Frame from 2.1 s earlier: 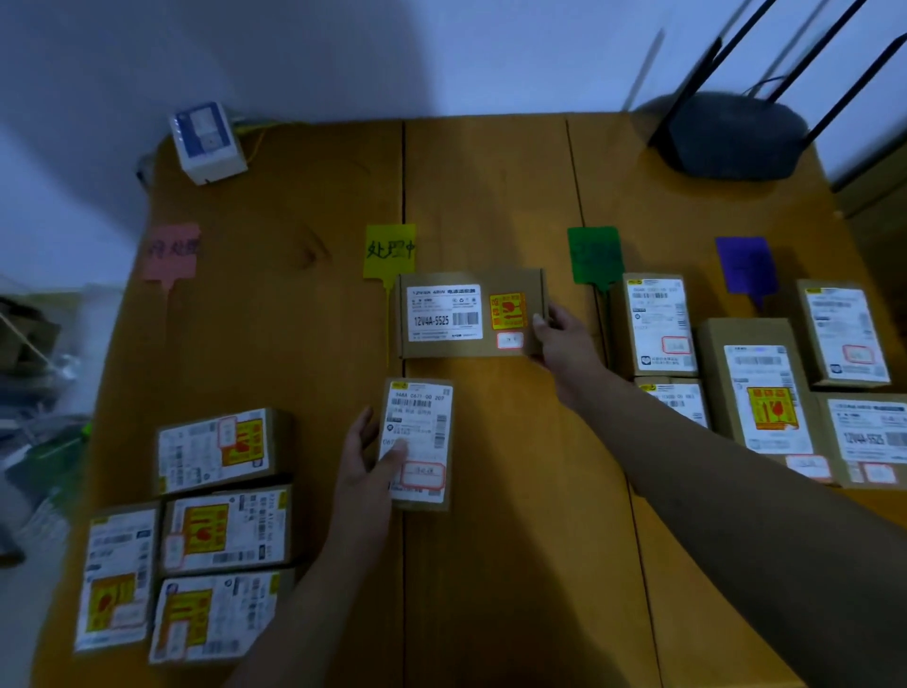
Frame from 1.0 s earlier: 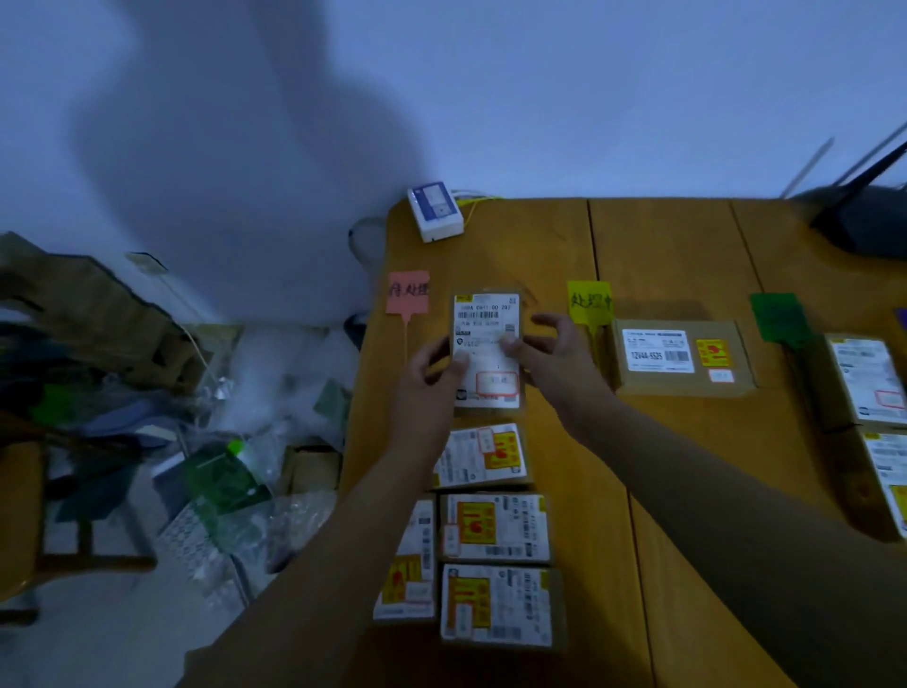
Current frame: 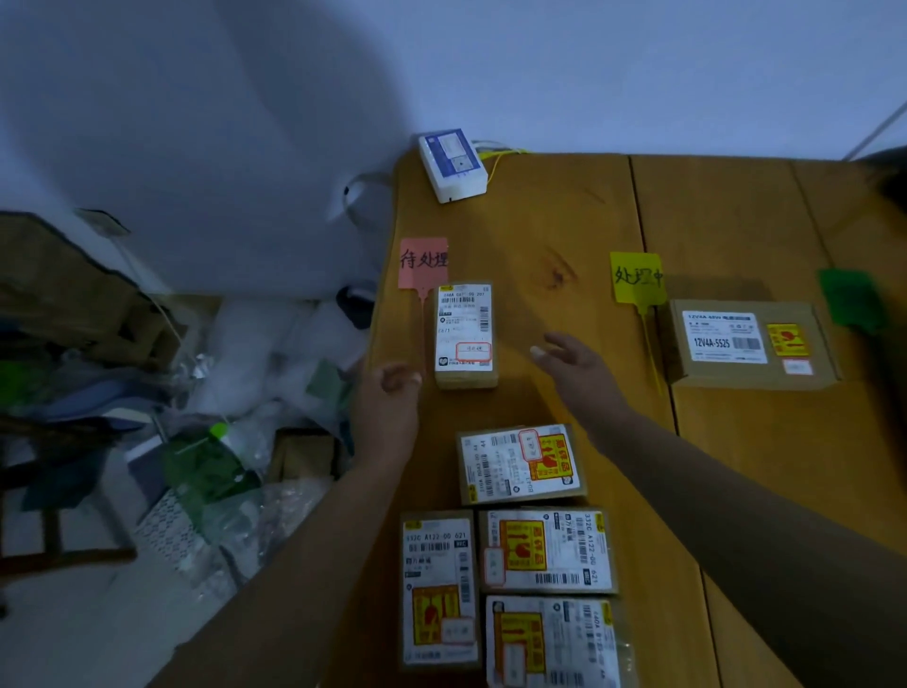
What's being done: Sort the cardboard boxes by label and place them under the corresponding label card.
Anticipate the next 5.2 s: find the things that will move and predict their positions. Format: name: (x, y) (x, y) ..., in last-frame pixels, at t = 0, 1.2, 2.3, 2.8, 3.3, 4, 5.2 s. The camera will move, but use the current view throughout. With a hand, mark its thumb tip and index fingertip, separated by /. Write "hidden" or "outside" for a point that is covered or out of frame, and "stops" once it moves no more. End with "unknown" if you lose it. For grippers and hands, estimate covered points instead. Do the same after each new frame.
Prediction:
small box with yellow fragile sticker: (520, 464) outside (804, 486) (750, 446) (764, 457) stops
small box with yellow fragile sticker: (547, 549) (547, 549) (547, 549) (547, 549) (548, 547) (656, 429) (775, 434)
left hand: (413, 371)/(405, 361) outside/(866, 234) (783, 501)/(785, 484) (732, 479)/(727, 437) (575, 574)/(538, 477) (624, 452)/(583, 424) (744, 458)/(710, 413)
right hand: (532, 347)/(544, 332) outside (829, 508)/(803, 466) (768, 456)/(752, 440) (631, 558)/(624, 494) (704, 389)/(719, 330) (821, 444)/(807, 420)

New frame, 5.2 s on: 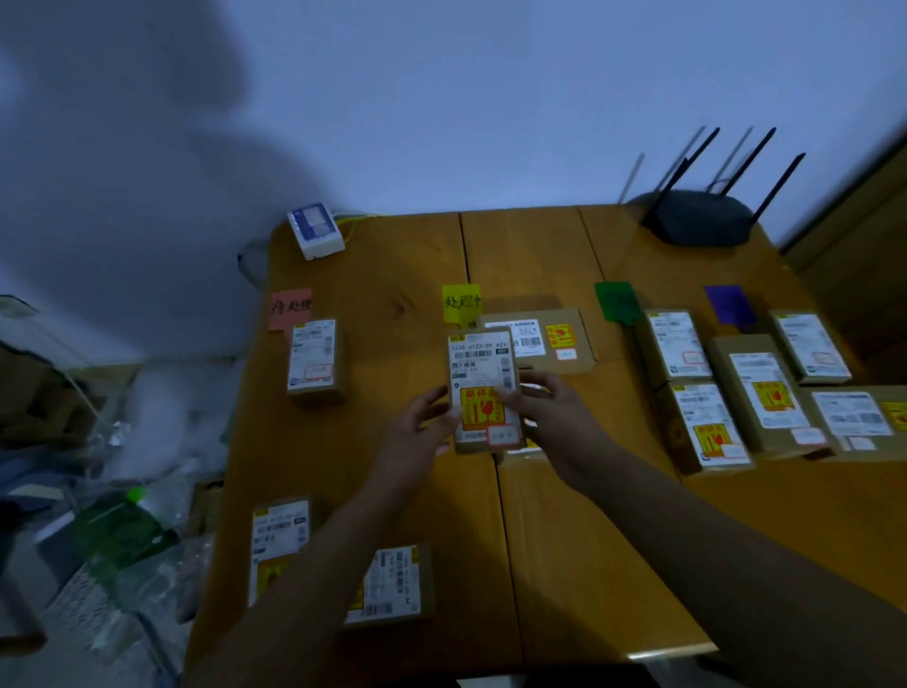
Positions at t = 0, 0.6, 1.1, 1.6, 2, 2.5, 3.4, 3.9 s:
small box with yellow fragile sticker: (483, 390) (572, 409) (563, 405) stops
small box with yellow fragile sticker: (387, 584) (387, 584) (387, 584) (374, 584) (382, 465) (358, 428) (338, 352) (364, 365)
left hand: (454, 407)/(447, 384) (506, 418)/(479, 393) (477, 433)/(462, 406) (373, 627)/(381, 524) (371, 514)/(381, 412) (305, 379)/(301, 312) (306, 382)/(305, 347) (286, 494)/(258, 465)
right hand: (499, 390)/(508, 379) (588, 409)/(588, 403) (554, 395)/(562, 377) (400, 479)/(405, 467) (397, 432)/(399, 410) (391, 386)/(390, 339) (376, 364)/(382, 324) (380, 374)/(388, 369)

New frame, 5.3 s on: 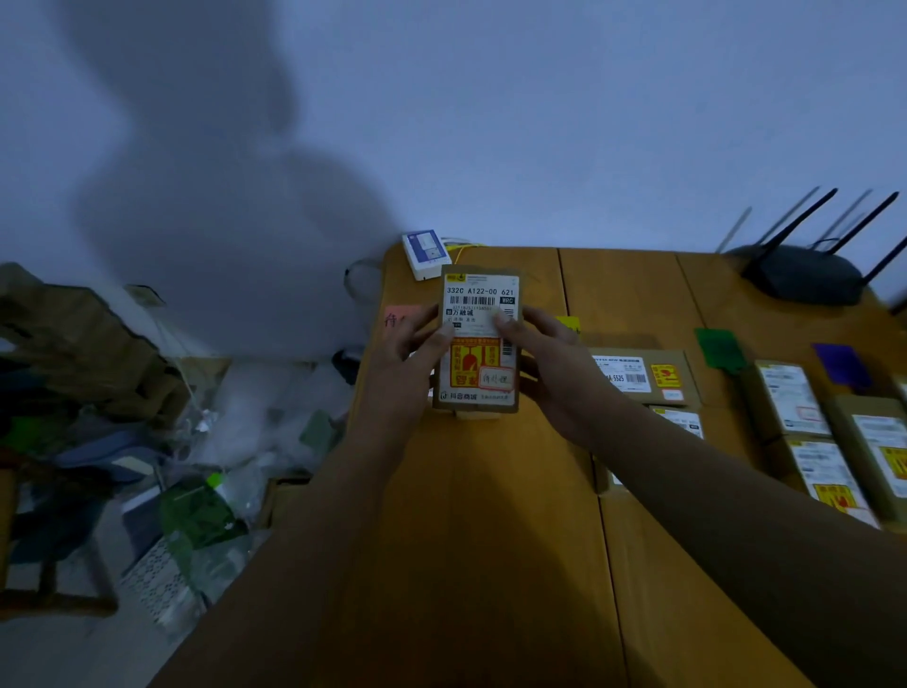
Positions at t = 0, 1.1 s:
small box with yellow fragile sticker: (479, 340) (431, 451)
left hand: (447, 327)/(446, 304) (404, 457)/(406, 447)
right hand: (496, 319)/(497, 305) (444, 459)/(458, 440)

